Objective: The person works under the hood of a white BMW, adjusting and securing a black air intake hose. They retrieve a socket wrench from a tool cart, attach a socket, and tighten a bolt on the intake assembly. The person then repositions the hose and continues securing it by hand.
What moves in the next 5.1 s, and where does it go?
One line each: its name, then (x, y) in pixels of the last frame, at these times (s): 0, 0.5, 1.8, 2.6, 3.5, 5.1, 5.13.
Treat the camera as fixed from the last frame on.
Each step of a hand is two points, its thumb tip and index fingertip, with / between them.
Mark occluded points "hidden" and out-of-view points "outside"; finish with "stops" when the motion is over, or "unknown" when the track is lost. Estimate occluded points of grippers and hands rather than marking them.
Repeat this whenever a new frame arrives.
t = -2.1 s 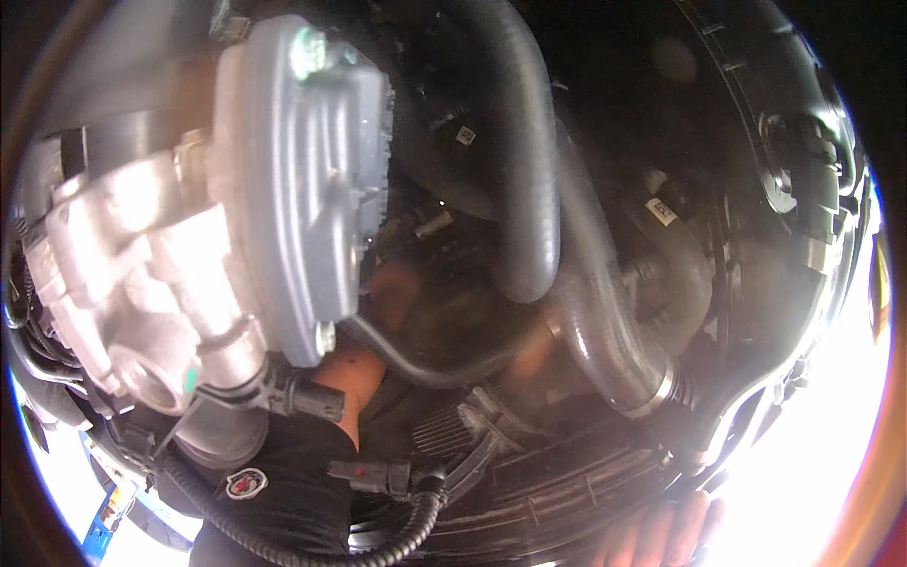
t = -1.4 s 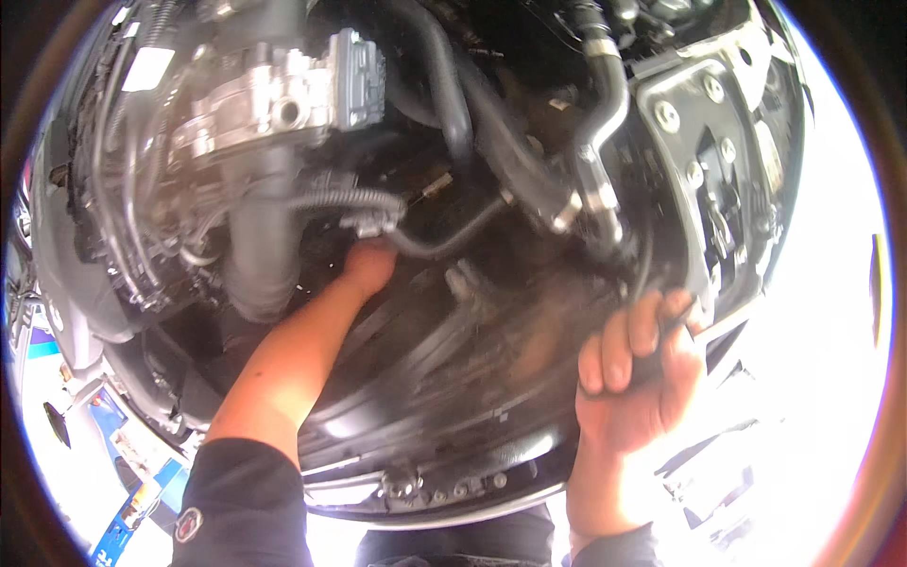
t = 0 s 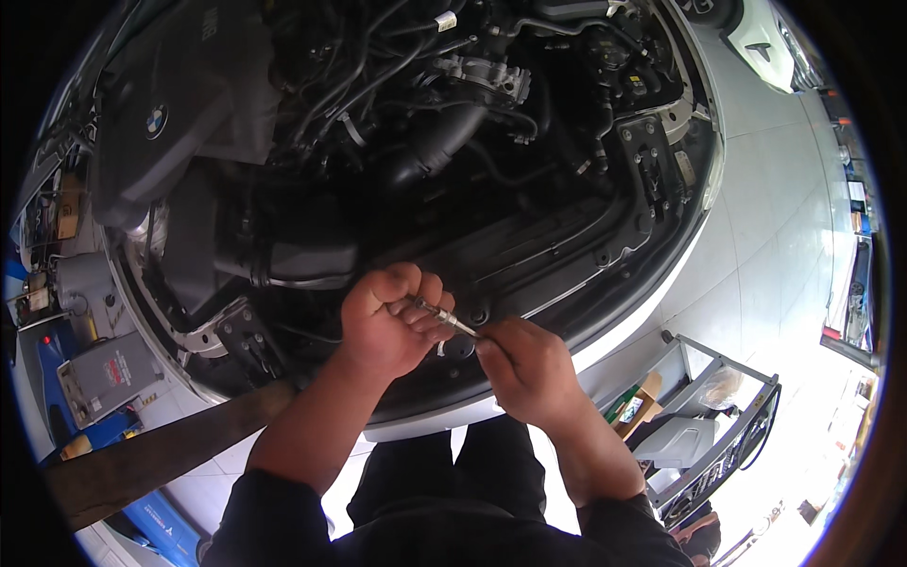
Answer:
black-handled socket driver: (478, 337) (473, 302) (442, 177) (436, 173) (437, 155) stops
left hand: (398, 281)/(389, 311) (400, 248)/(390, 263) (453, 104)/(447, 115) (455, 99)/(442, 103) (426, 202)/(433, 224) (419, 308)/(401, 303) (418, 308)/(400, 303)
right hand: (485, 345)/(485, 342) (478, 309)/(483, 313) (442, 184)/(450, 165) (432, 174)/(433, 163) (447, 156)/(444, 148) (453, 180)/(436, 178) (449, 180)/(433, 178)

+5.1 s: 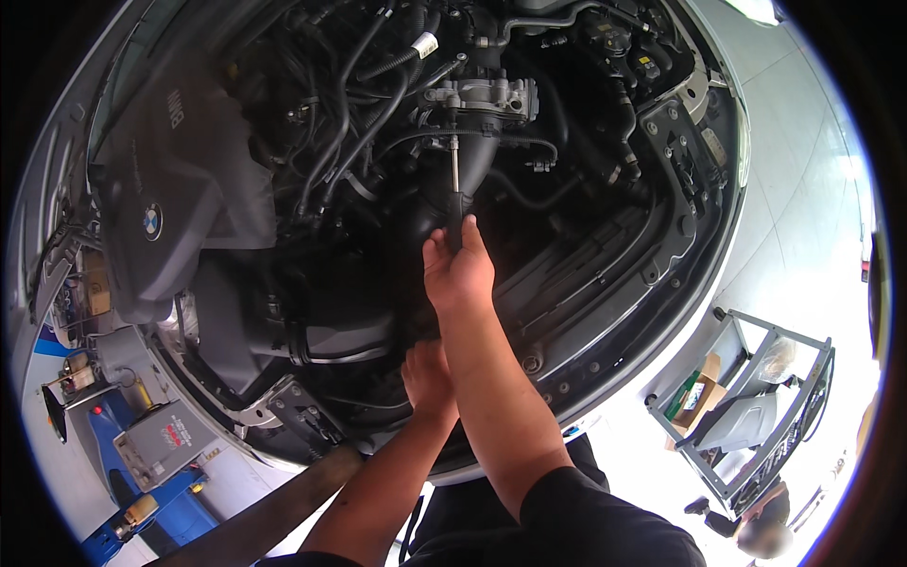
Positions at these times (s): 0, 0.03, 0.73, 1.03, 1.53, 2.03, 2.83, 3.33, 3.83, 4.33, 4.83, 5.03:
right hand: (476, 220)/(457, 222) (471, 221)/(454, 223) (478, 218)/(457, 224) (477, 223)/(457, 227) (475, 222)/(458, 223) (469, 221)/(442, 232) (456, 216)/(442, 228) (455, 219)/(460, 226) (467, 219)/(443, 225) (460, 221)/(433, 229) (466, 214)/(444, 227) (461, 213)/(453, 220)

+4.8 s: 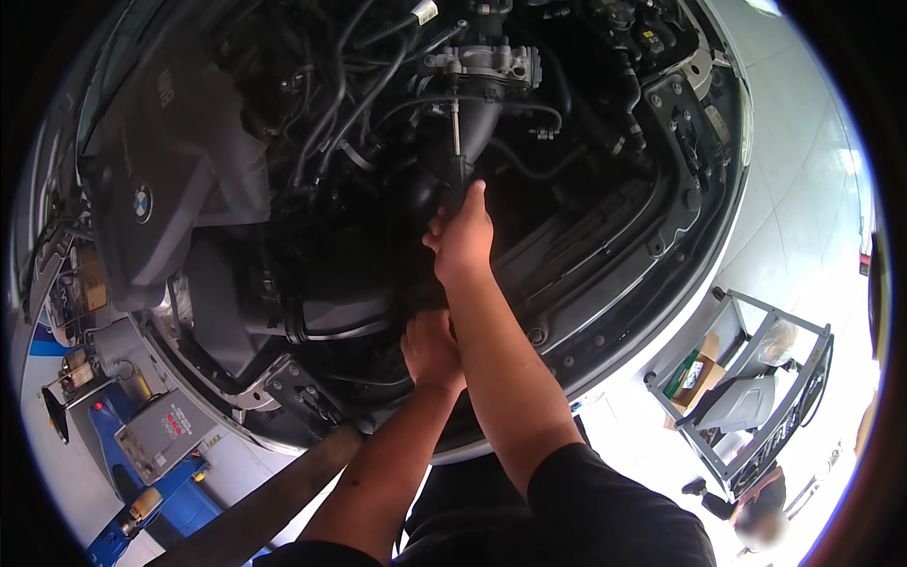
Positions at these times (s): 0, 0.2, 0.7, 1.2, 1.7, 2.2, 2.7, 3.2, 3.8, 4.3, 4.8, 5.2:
right hand: (469, 183)/(446, 197) (463, 181)/(455, 189) (482, 186)/(449, 190) (468, 190)/(446, 201) (460, 195)/(429, 210) (464, 182)/(437, 195) (469, 178)/(442, 194) (454, 174)/(452, 193) (465, 178)/(440, 194) (460, 175)/(437, 190) (467, 166)/(445, 189) (456, 161)/(446, 183)

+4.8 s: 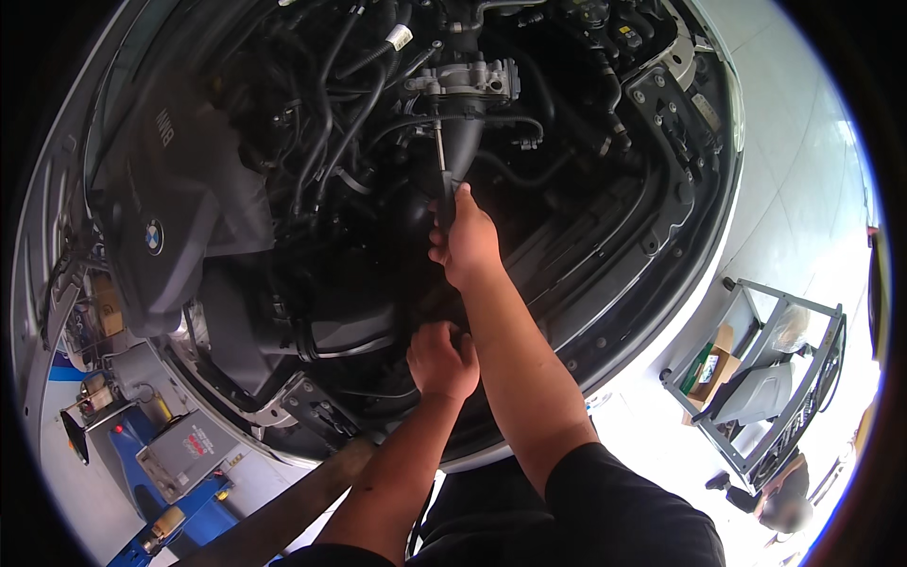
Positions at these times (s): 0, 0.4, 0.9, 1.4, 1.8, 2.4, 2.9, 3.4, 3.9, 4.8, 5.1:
black-handled socket driver: (444, 173) (443, 174) (440, 173) (446, 172) (446, 172) (440, 168) (443, 169) (444, 179) (522, 273) (570, 247) (581, 244)
left hand: (466, 338)/(455, 335) (464, 339)/(455, 335) (465, 339)/(455, 336) (469, 333)/(456, 336) (470, 332)/(457, 335) (470, 333)/(453, 334) (469, 332)/(453, 335) (456, 340)/(445, 334) (412, 237)/(388, 233) (477, 209)/(453, 196) (494, 210)/(474, 204)
right hand: (455, 183)/(437, 207) (445, 179)/(438, 200) (446, 173)/(434, 199) (457, 177)/(446, 192) (454, 177)/(449, 195) (442, 177)/(434, 195) (450, 171)/(442, 190) (454, 183)/(437, 201) (537, 283)/(533, 285) (580, 265)/(576, 267) (593, 266)/(592, 257)

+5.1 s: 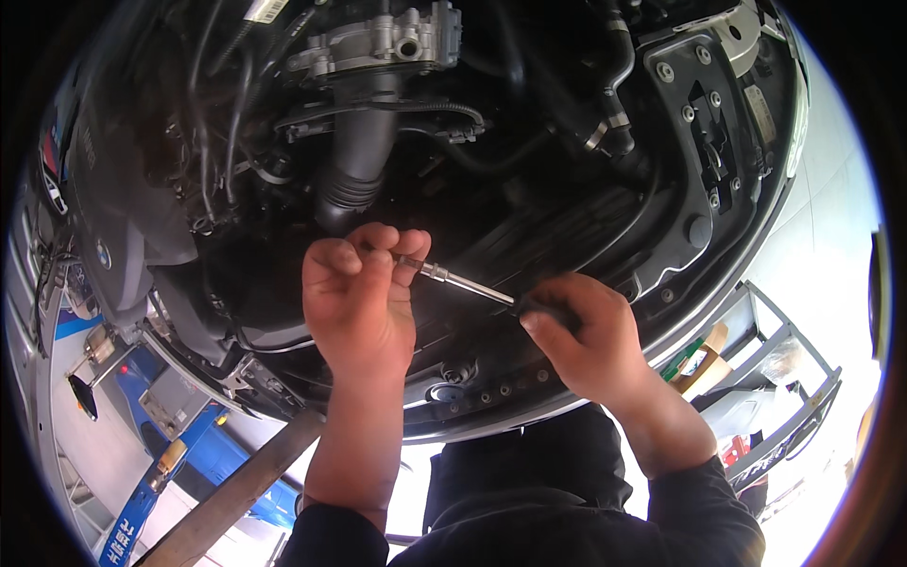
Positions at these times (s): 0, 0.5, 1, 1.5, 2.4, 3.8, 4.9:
black-handled socket driver: (510, 301) (496, 251) (479, 203) (487, 232) hidden hidden hidden
left hand: (383, 253)/(348, 254) (444, 152)/(455, 138) (457, 109)/(472, 103) (419, 111)/(439, 107) (439, 135)/(461, 140) (379, 225)/(397, 230) (419, 190)/(436, 194)
right hand: (530, 320)/(537, 299) (496, 280)/(525, 289) (467, 228)/(490, 233) (465, 215)/(473, 207) (491, 209)/(464, 173) (467, 194)/(452, 143) (428, 156)/(434, 147)

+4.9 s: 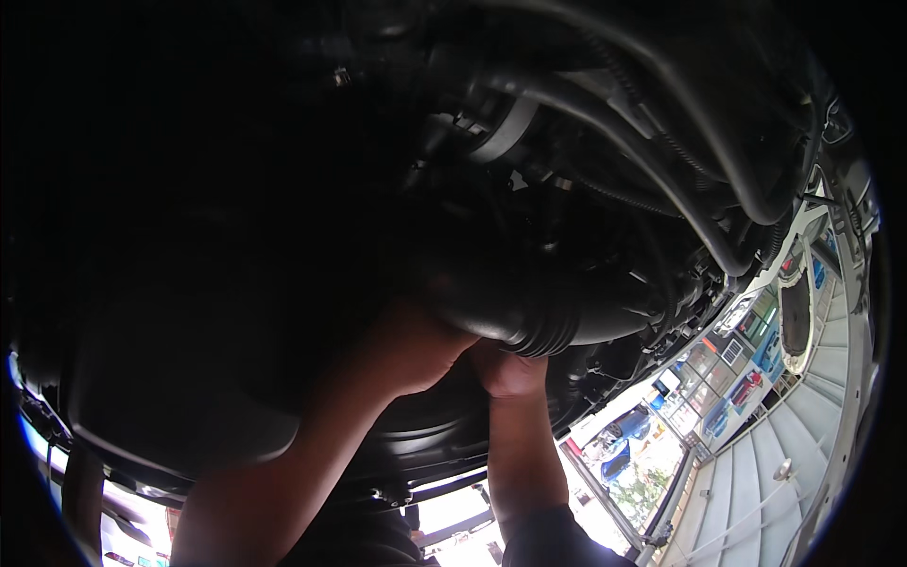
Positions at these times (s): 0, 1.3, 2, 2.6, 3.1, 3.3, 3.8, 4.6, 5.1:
left hand: (494, 324)/(476, 319) (470, 328)/(462, 312) (478, 321)/(466, 315) (478, 294)/(469, 292) (475, 292)/(469, 281) (470, 286)/(462, 288) (489, 304)/(477, 307) (464, 304)/(465, 297) (461, 309)/(460, 303)
right hand: (530, 309)/(505, 270) (475, 315)/(492, 288) (483, 309)/(500, 284) (483, 286)/(483, 268) (479, 277)/(481, 252) (487, 284)/(489, 257) (487, 289)/(495, 270) (483, 304)/(509, 271) (487, 299)/(505, 270)

